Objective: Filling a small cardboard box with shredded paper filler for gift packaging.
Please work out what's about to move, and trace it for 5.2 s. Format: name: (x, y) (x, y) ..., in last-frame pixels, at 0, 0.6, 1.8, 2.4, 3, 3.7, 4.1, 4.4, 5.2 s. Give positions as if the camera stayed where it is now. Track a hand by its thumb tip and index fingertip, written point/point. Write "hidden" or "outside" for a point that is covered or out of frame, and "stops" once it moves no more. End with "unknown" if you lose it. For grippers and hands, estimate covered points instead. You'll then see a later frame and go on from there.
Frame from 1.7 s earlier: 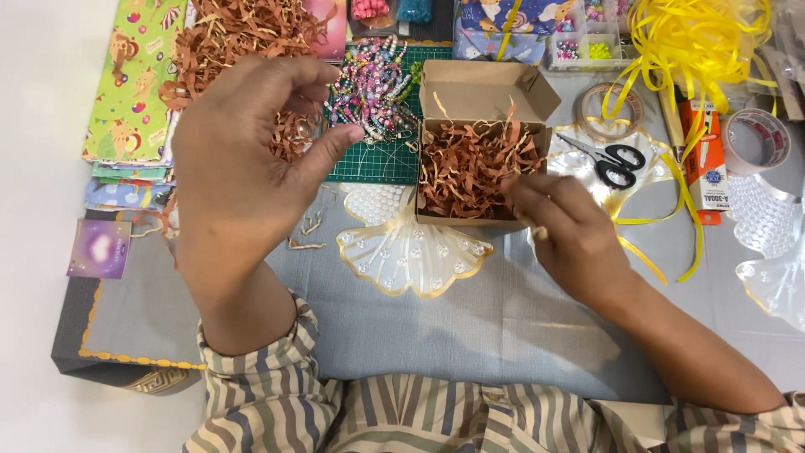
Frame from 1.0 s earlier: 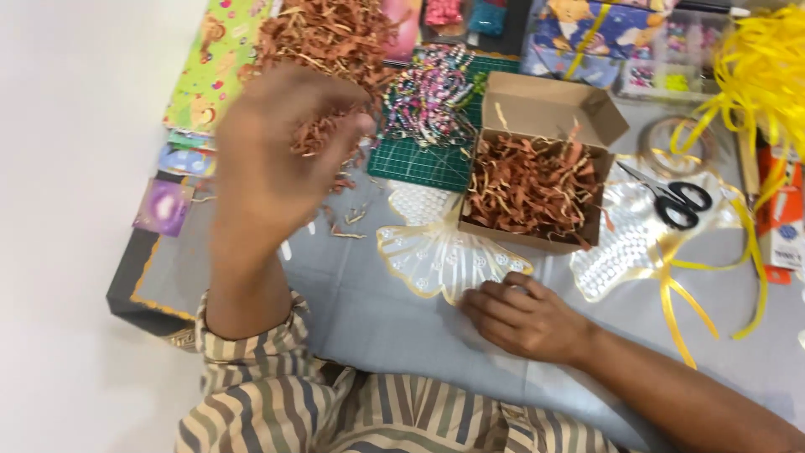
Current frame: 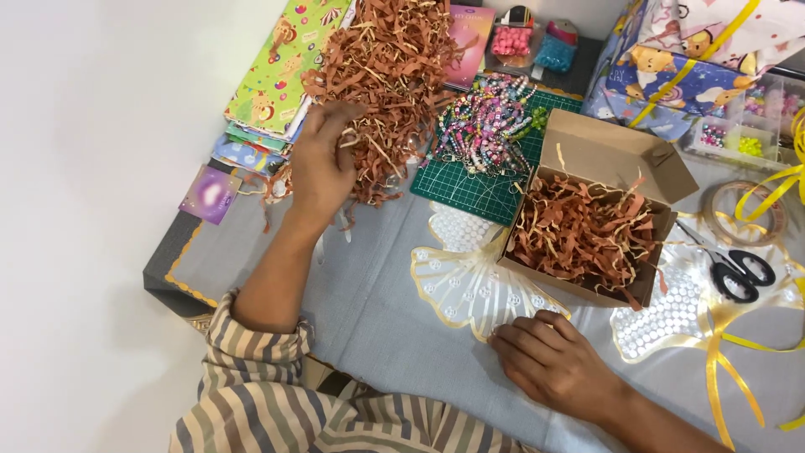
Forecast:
clump of brown shredded paper: (584, 235) (584, 235) (597, 243) (600, 258) (605, 247) (601, 239) (603, 240) (594, 234) (744, 155)
left hand: (337, 154)/(362, 112) (360, 152)/(351, 102) (554, 252)/(566, 233) (653, 278)/(676, 223) (588, 267)/(627, 197) (575, 236)/(601, 213) (593, 242)/(609, 211) (551, 228)/(576, 213) (646, 150)/(670, 133)
right hand: (502, 358)/(491, 340) (504, 361)/(495, 343) (507, 355)/(503, 344) (506, 358)/(502, 346) (508, 357)/(506, 349) (528, 352)/(523, 344) (587, 279)/(646, 232) (637, 259)/(631, 235) outside

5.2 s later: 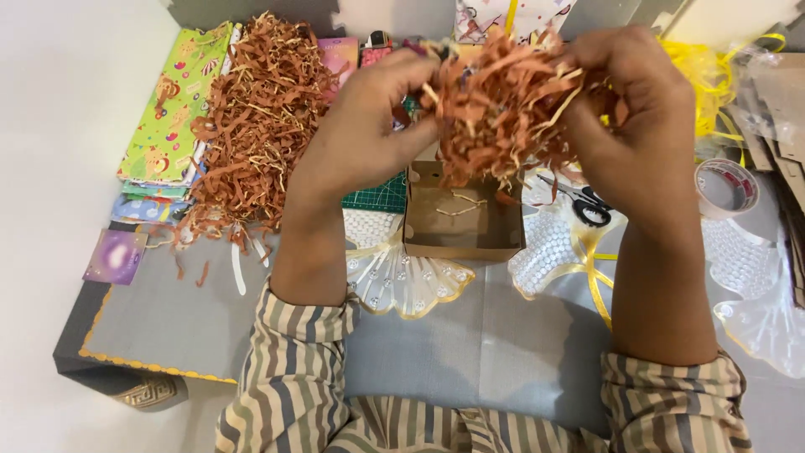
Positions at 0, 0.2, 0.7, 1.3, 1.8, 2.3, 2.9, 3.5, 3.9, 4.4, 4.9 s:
clump of brown shredded paper: (506, 107) (485, 165) (477, 166) (463, 150) (455, 197) (455, 188) (458, 175) (473, 165) (478, 151) (496, 196) (486, 165)
left hand: (445, 119)/(458, 102) (426, 174)/(435, 167) (471, 188)/(486, 93) (422, 144)/(430, 127) (420, 176)/(416, 172) (423, 161)/(406, 159) (416, 143)/(436, 143) (455, 135)/(466, 119) (435, 130)/(428, 101) (463, 228)/(460, 201) (446, 171)/(470, 158)
right hand: (586, 95)/(562, 72) (528, 146)/(517, 126) (503, 154)/(487, 124) (497, 169)/(505, 116) (532, 219)/(527, 178) (565, 143)/(557, 143) (505, 154)/(495, 137) (486, 190)/(490, 127) (534, 150)/(529, 127) (534, 176)/(519, 158) (526, 146)/(502, 127)

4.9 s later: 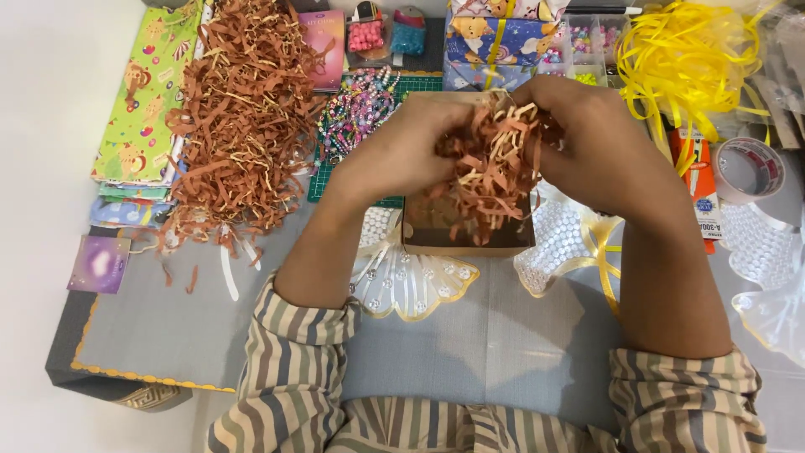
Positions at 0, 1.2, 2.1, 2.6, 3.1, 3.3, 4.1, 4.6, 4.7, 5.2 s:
clump of brown shredded paper: (491, 161) (468, 162) (470, 123) (514, 144) (507, 151) (493, 155) (468, 165) (477, 151) (472, 167) (473, 160)
left hand: (447, 167)/(472, 152) (401, 163)/(404, 163) (381, 114)/(421, 99) (478, 138)/(479, 101) (457, 200)/(475, 99) (476, 191)/(495, 62) (408, 149)/(426, 139) (457, 159)/(476, 91) (444, 156)/(456, 128) (392, 167)/(385, 158)
right hand: (536, 140)/(509, 118) (548, 150)/(535, 139) (542, 147)/(549, 100) (556, 143)/(544, 116) (553, 148)/(528, 107) (521, 165)/(505, 116) (521, 196)/(494, 114) (520, 156)/(506, 131) (505, 148)/(492, 134) (560, 144)/(553, 140)

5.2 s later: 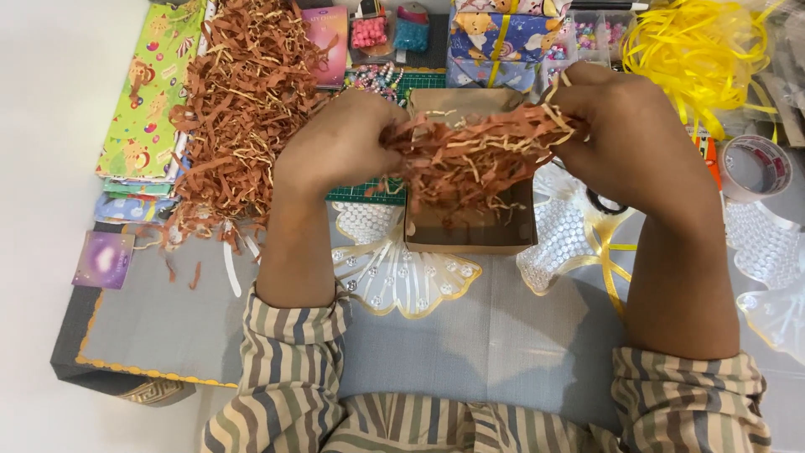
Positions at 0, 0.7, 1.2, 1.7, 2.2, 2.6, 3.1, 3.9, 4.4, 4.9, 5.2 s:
clump of brown shredded paper: (475, 156) (461, 160) (470, 148) (478, 186) (479, 187) (463, 178) (469, 210) stops
left hand: (394, 164)/(387, 155) (415, 118)/(424, 110) (420, 113)/(419, 100) (443, 203)/(469, 117) (431, 152)/(454, 143) (431, 144)/(456, 141) (436, 127)/(469, 103) (446, 169)/(443, 182) (425, 137)/(438, 141) (475, 132)/(468, 130) (457, 153)/(460, 154)
right hand: (563, 140)/(556, 136) (525, 157)/(520, 138) (532, 149)/(516, 119) (531, 186)/(526, 169) (514, 148)/(503, 140) (492, 192)/(496, 149) (535, 196)/(498, 149) (552, 174)/(529, 172) (536, 194)/(549, 191) (538, 219)/(520, 224) (542, 150)/(517, 148)

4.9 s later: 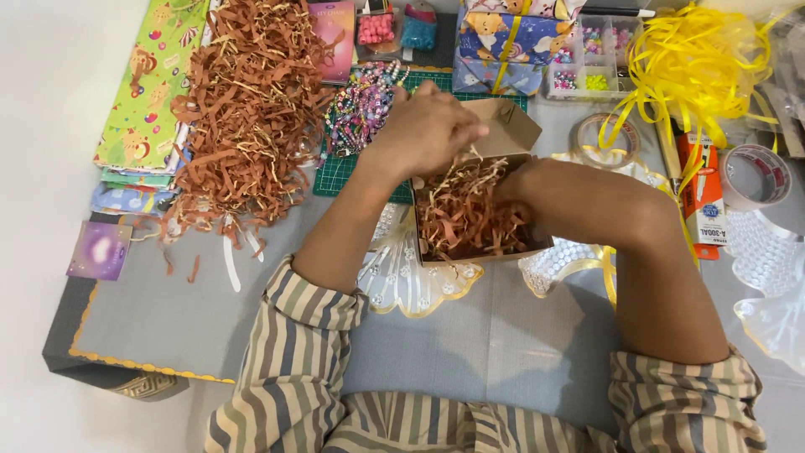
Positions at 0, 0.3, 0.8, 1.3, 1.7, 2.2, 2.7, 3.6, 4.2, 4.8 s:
clump of brown shredded paper: (473, 211) (473, 211) (473, 211) (473, 211) (473, 211) (470, 227) (481, 205) (463, 208) (454, 222) (460, 217)
left hand: (483, 130)/(476, 128) (464, 151)/(468, 152) (468, 94)/(426, 140) (459, 81)/(426, 147) (495, 147)/(459, 172) (472, 221)/(479, 178) (439, 175)/(455, 160) (409, 164)/(429, 173) (391, 153)/(419, 144) (391, 157)/(407, 148)
right hand: (546, 219)/(527, 224) (552, 151)/(527, 148) (521, 155)/(522, 158) (511, 160)/(505, 162) (523, 161)/(520, 156) (501, 219)/(500, 220) (531, 190)/(529, 190) (505, 202)/(493, 201) (465, 214)/(427, 196) (447, 244)/(438, 210)

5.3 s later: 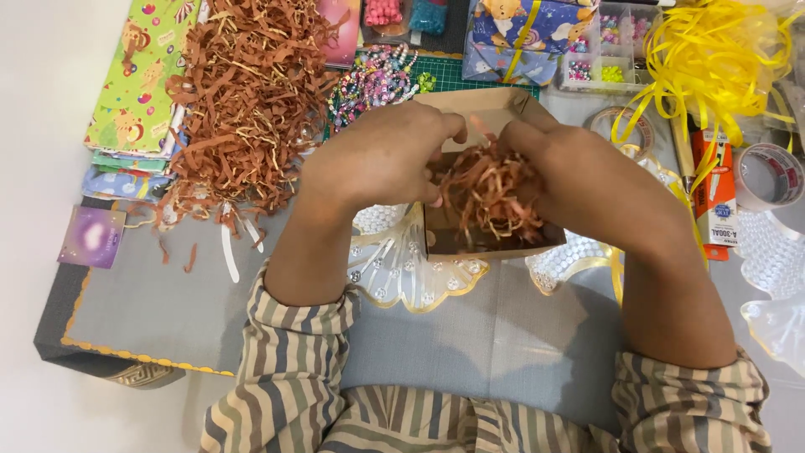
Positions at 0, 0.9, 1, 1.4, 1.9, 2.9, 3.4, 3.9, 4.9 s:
small brown cardboard box: (488, 176) (488, 176) (488, 176) (488, 176) (488, 176) (488, 176) (488, 176) (488, 176) (467, 178)
clump of brown shredded paper: (488, 191) (515, 181) (524, 179) (510, 185) (498, 209) (477, 212) (491, 207) (491, 207) (467, 215)
left hand: (431, 199)/(457, 139) (476, 204)/(528, 125) (502, 218)/(529, 111) (435, 162)/(439, 170) (448, 177)/(459, 185) (428, 145)/(435, 147) (437, 145)/(489, 123) (448, 129)/(442, 94) (431, 208)/(428, 169)
right hand: (537, 189)/(510, 159) (587, 167)/(555, 152) (560, 175)/(542, 145) (592, 153)/(576, 131) (554, 198)/(533, 193) (494, 170)/(475, 152) (557, 178)/(516, 165) (638, 158)/(638, 119) (515, 259)/(513, 228)

